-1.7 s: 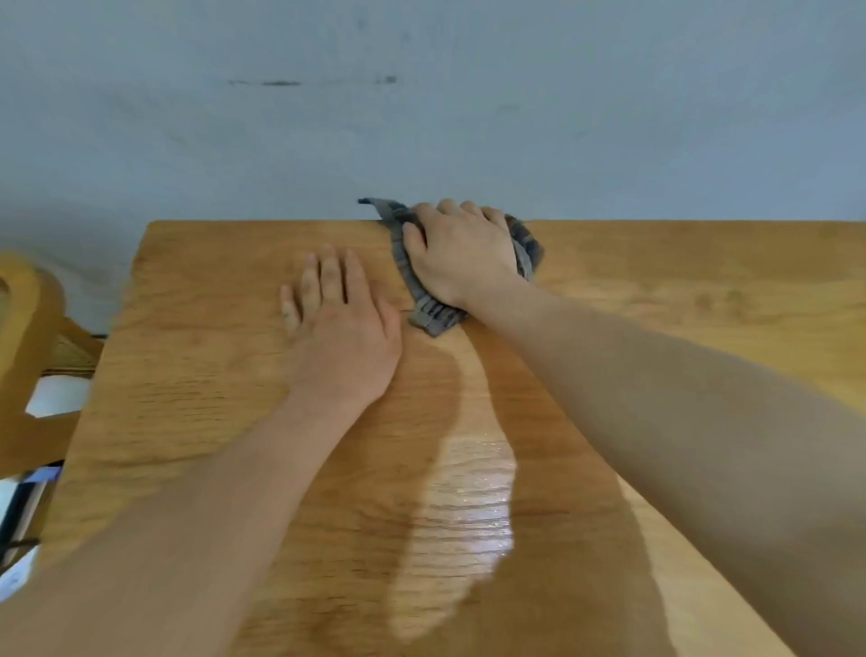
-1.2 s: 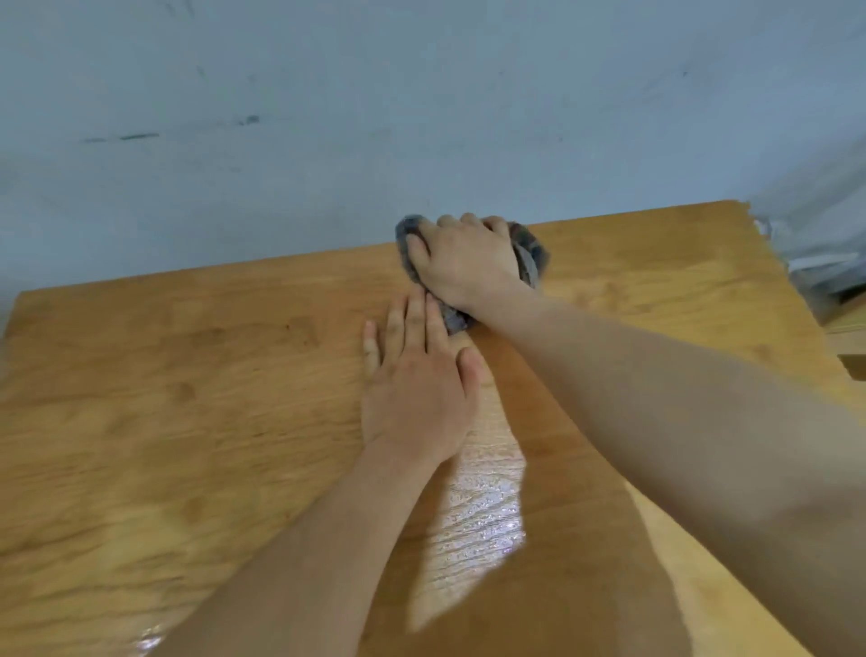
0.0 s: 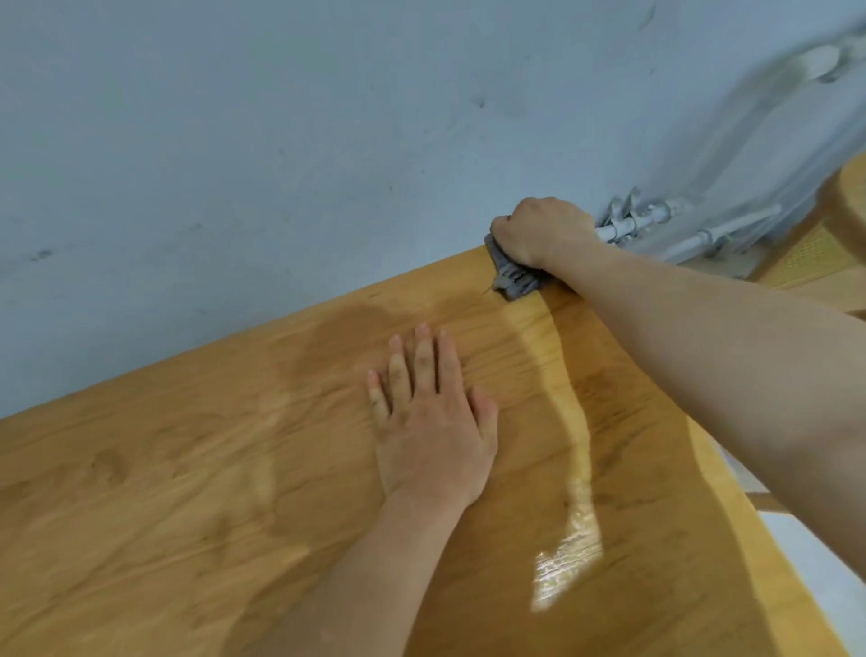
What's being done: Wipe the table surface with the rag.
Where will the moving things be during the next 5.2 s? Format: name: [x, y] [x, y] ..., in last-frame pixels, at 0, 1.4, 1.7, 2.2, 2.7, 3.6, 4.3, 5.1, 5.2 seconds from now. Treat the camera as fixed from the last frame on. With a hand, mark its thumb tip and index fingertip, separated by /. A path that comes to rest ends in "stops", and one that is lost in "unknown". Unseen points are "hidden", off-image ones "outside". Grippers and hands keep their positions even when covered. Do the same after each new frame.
gray striped rag: [517, 271] [662, 468] [602, 369] [703, 528] [747, 608] outside outside outside outside
left hand: [475, 380]/[437, 322] [471, 386]/[448, 332] [509, 413]/[487, 351] [659, 518]/[620, 432] [654, 510]/[619, 426] [647, 509]/[619, 427] outside outside outside
right hand: [509, 216]/[525, 234] [671, 408]/[684, 448] [627, 315]/[618, 345] [717, 463]/[720, 506] [771, 537]/[765, 577] outside outside outside outside

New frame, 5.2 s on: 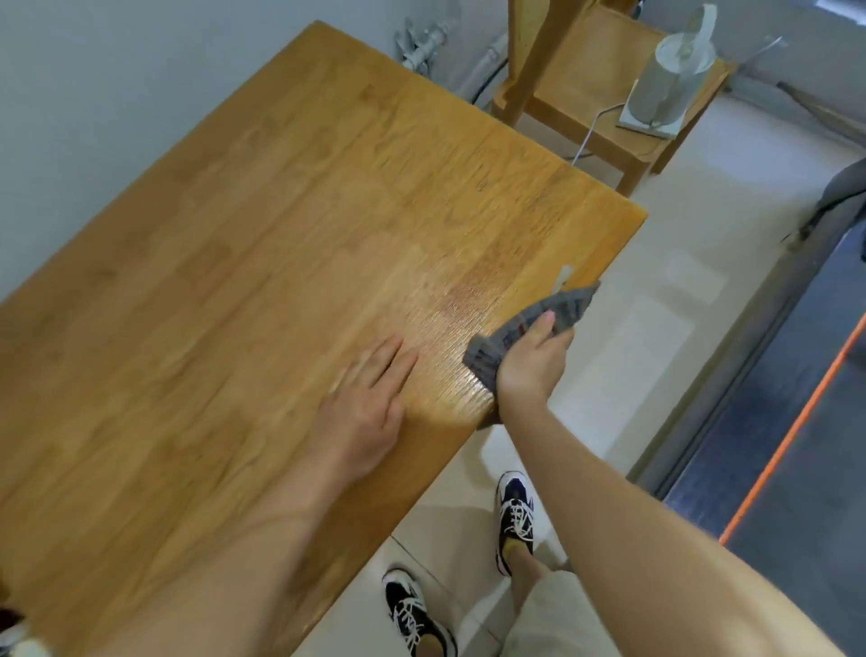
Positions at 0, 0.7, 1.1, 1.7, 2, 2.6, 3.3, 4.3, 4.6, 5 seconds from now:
gray striped rag: [517, 336] [410, 466] [302, 596] outside outside outside [13, 493] [11, 484] outside outside
left hand: [392, 386]/[411, 339] [244, 528]/[261, 471] [247, 533]/[264, 473] outside outside outside outside/[16, 507] outside/[18, 503] outside outside
right hand: [555, 316]/[567, 316] [417, 464]/[459, 447] [324, 568]/[368, 542] outside outside outside [83, 536]/[75, 489] [46, 491]/[53, 445] [49, 485]/[55, 439] [54, 480]/[57, 438]

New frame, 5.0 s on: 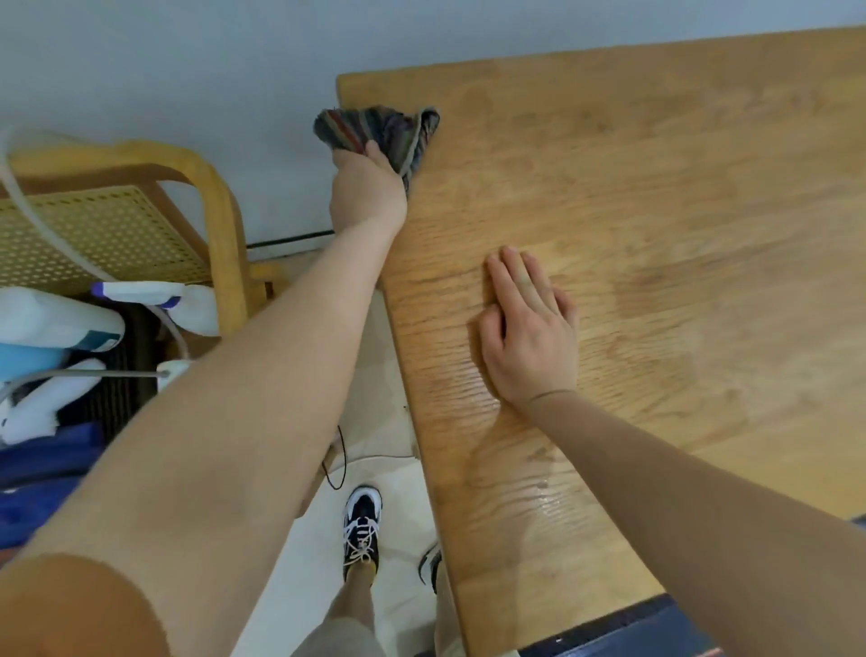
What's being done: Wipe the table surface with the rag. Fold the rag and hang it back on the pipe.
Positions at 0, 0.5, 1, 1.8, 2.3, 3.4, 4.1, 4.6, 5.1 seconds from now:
gray striped rag: [382, 137] [461, 490] outside outside outside outside outside outside outside
left hand: [361, 140]/[350, 156] [464, 502]/[428, 476] outside/[483, 654] outside outside outside outside outside outside
right hand: [494, 305]/[494, 258] [505, 371]/[497, 315] outside outside outside outside outside outside outside

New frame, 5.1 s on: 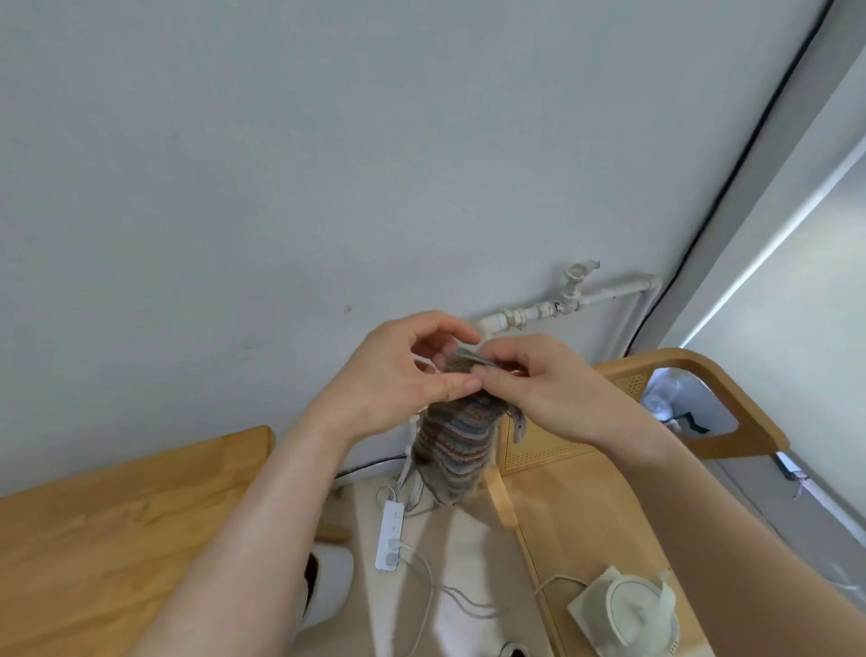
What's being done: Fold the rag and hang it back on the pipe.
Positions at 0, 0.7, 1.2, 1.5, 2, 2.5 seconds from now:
gray striped rag: [460, 431] [545, 320] [514, 317] [507, 319] [504, 325] [506, 317]
left hand: [480, 386]/[480, 344] [498, 333]/[497, 332] [475, 317]/[475, 314] [472, 319]/[471, 322] [482, 326]/[474, 319] [483, 325]/[486, 315]
right hand: [468, 366]/[473, 392] [582, 286]/[584, 308] [549, 294]/[545, 301] [549, 296]/[546, 293] [547, 302]/[539, 305] [536, 312]/[535, 313]

